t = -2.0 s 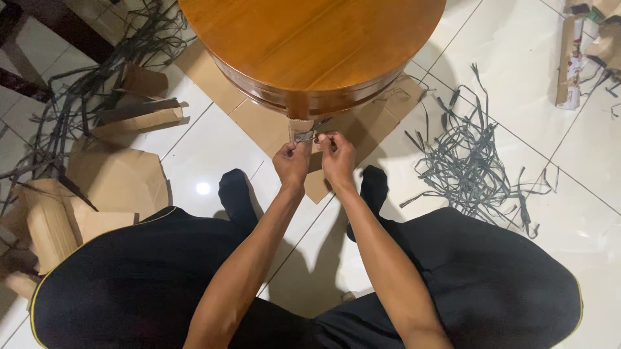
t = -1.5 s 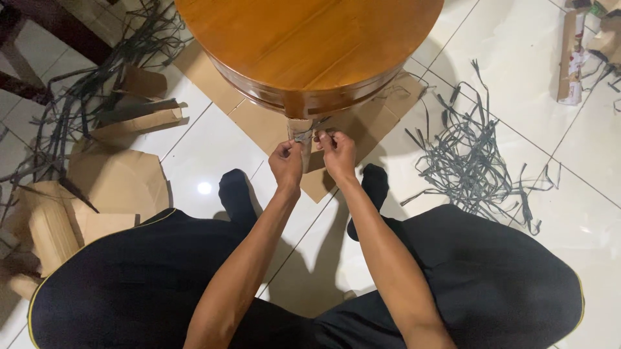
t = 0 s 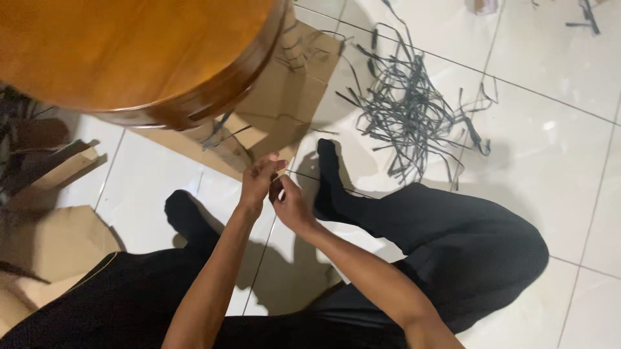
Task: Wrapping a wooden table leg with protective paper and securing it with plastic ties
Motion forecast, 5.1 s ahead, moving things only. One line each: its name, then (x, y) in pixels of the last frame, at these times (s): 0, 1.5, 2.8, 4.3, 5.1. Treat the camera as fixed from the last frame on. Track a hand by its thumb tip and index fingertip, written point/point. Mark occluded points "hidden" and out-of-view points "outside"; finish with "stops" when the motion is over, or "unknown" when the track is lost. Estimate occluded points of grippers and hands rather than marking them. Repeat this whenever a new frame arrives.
dark grey plastic tie: (296, 145) (232, 144) (240, 161) (237, 149) (238, 152)
left hand: (271, 155)/(279, 156) (204, 149)/(204, 155) (238, 147)/(241, 152) (234, 147)/(238, 154) (232, 147)/(237, 161)
right hand: (275, 192)/(275, 186) (257, 132)/(255, 127) (247, 149)/(245, 160) (247, 147)/(243, 160) (258, 148)/(253, 149)

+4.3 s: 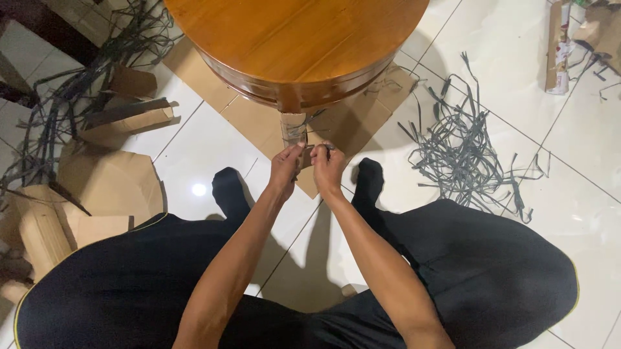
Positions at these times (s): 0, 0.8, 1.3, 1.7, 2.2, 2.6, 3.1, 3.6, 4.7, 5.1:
left hand: (302, 143)/(303, 151) (301, 143)/(301, 157) (301, 148)/(300, 157) (292, 149)/(295, 157) (291, 151)/(290, 162) (293, 151)/(292, 163) (291, 159)/(289, 168) (293, 146)/(294, 148) (300, 141)/(299, 141) (306, 146)/(299, 142)
right hand: (317, 147)/(311, 158) (318, 151)/(313, 151) (301, 146)/(301, 148) (311, 145)/(311, 147) (315, 140)/(315, 141) (328, 133)/(325, 131) (317, 126)/(318, 126) (315, 121)/(319, 116) (313, 148)/(310, 152) (309, 156)/(308, 155)

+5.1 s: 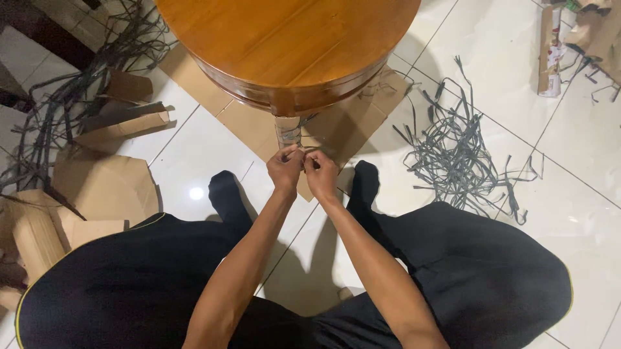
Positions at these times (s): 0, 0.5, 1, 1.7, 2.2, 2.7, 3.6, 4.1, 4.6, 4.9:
left hand: (303, 151)/(296, 147) (302, 151)/(296, 147) (301, 152)/(299, 147) (297, 146)/(297, 142) (302, 150)/(298, 146) (296, 151)/(296, 150) (288, 156)/(275, 157) (295, 171)/(293, 170) (318, 187)/(314, 185) (318, 187)/(315, 185)
right hand: (306, 161)/(305, 160) (307, 149)/(306, 148) (304, 147)/(306, 143) (306, 149)/(306, 149) (310, 147)/(304, 150) (314, 144)/(309, 146) (318, 147)/(315, 148) (357, 159)/(356, 159) (407, 184)/(414, 185) (412, 189)/(411, 194)

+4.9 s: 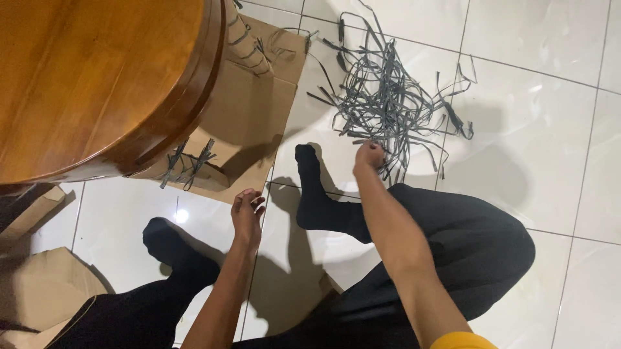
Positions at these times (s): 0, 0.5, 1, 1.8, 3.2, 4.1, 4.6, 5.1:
dark grey plastic tie: (370, 142) (261, 178) (251, 183) (219, 162) (219, 181) (221, 166) (219, 167) (215, 169)
left hand: (255, 191)/(252, 190) (250, 171)/(262, 170) (245, 192)/(248, 187) (188, 165)/(188, 161) (218, 169)/(222, 177) (224, 168)/(223, 167) (218, 166)/(225, 174) (217, 170)/(221, 176)
right hand: (366, 141)/(366, 146) (253, 213)/(252, 215) (256, 166)/(244, 168) (237, 143)/(233, 135) (223, 169)/(227, 174) (227, 152)/(223, 161) (227, 169)/(225, 166) (217, 168)/(220, 171)

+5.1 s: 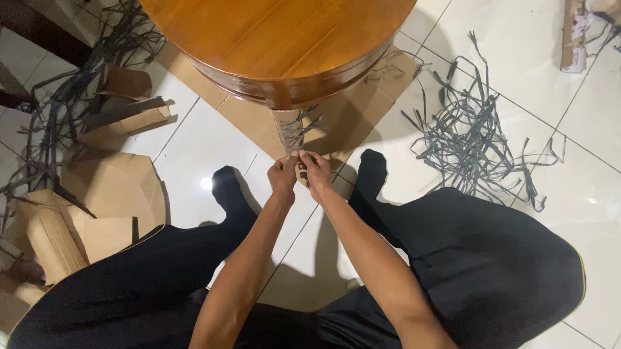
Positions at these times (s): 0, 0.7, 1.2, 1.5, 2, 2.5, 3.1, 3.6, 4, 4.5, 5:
left hand: (296, 154)/(295, 161) (296, 156)/(295, 161) (288, 163)/(288, 167) (292, 155)/(288, 152) (296, 155)/(295, 156) (295, 148)/(294, 150) (292, 148)/(292, 152) (299, 147)/(293, 145) stops
right hand: (299, 152)/(299, 155) (320, 139)/(318, 143) (315, 138)/(313, 140) (308, 139)/(312, 156) (311, 138)/(310, 144) (301, 142)/(308, 148) (306, 148)/(308, 152) (305, 150)/(303, 152) (301, 145)/(301, 144) (298, 145)/(299, 147) (297, 151)/(296, 148)

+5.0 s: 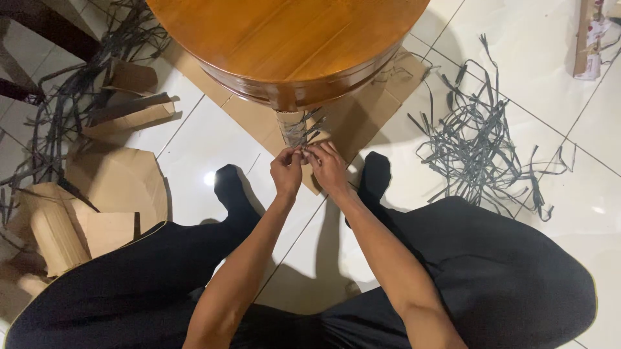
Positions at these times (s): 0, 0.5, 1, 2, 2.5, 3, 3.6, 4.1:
dark grey plastic tie: (303, 148) (306, 145) (306, 145) (319, 149) stops
dark grey plastic tie: hidden hidden hidden hidden hidden (422, 187) (376, 171) (355, 164)
left hand: (299, 151)/(301, 149) (307, 151)/(302, 148) (302, 151)/(299, 153) (336, 201)/(344, 201) unknown
right hand: (307, 154)/(306, 152) (312, 148)/(309, 151) (315, 145)/(314, 150) (343, 165)/(341, 167) (401, 174)/(404, 169) (401, 187)/(402, 188) (345, 194)/(371, 179) (350, 172)/(351, 164)

